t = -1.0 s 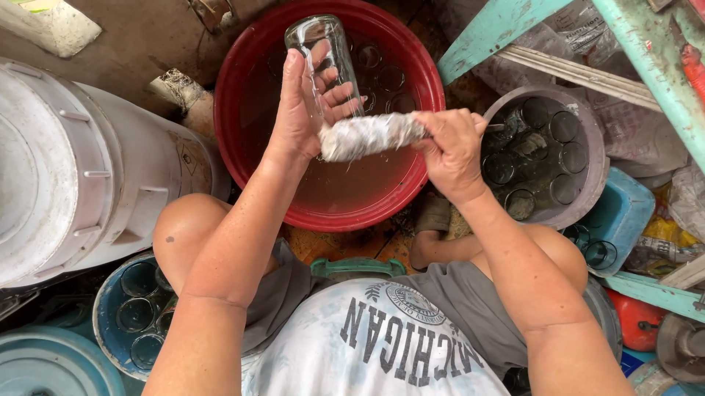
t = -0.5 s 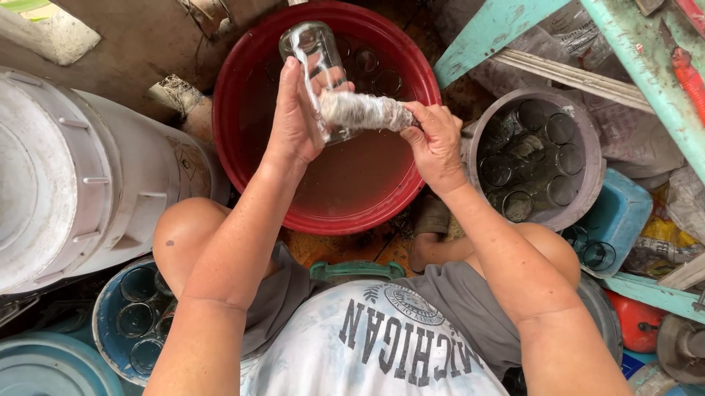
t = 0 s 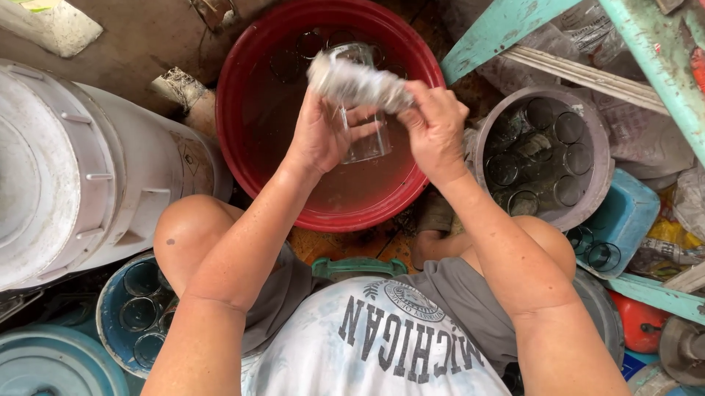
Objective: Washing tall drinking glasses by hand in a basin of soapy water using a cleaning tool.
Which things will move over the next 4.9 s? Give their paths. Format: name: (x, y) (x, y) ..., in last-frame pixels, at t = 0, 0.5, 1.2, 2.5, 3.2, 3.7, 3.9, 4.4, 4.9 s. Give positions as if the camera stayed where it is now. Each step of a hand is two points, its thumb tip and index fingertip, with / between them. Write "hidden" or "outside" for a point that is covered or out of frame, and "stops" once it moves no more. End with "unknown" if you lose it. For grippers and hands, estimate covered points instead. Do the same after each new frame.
tall clear drinking glass: (358, 108) (266, 59) (309, 59) (317, 73) (316, 75) (322, 79) (314, 73) (316, 79) (320, 77)
cloth-wrapped scrubbing stick: (367, 87) (388, 108) (352, 89) (331, 94) (334, 90) (340, 90) (327, 87) (325, 101) (328, 96)
left hand: (324, 70)/(364, 78) (209, 48)/(249, 27) (278, 58)/(270, 34) (286, 61)/(307, 42) (269, 60)/(307, 44) (279, 63)/(311, 46) (268, 56)/(307, 51) (256, 71)/(311, 56) (282, 61)/(300, 47)
right hand: (398, 108)/(395, 92) (420, 122)/(420, 102) (397, 126)/(392, 103) (363, 140)/(353, 125) (376, 135)/(366, 128) (385, 130)/(378, 120) (366, 134)/(366, 116) (364, 149)/(351, 136) (364, 147)/(354, 134)

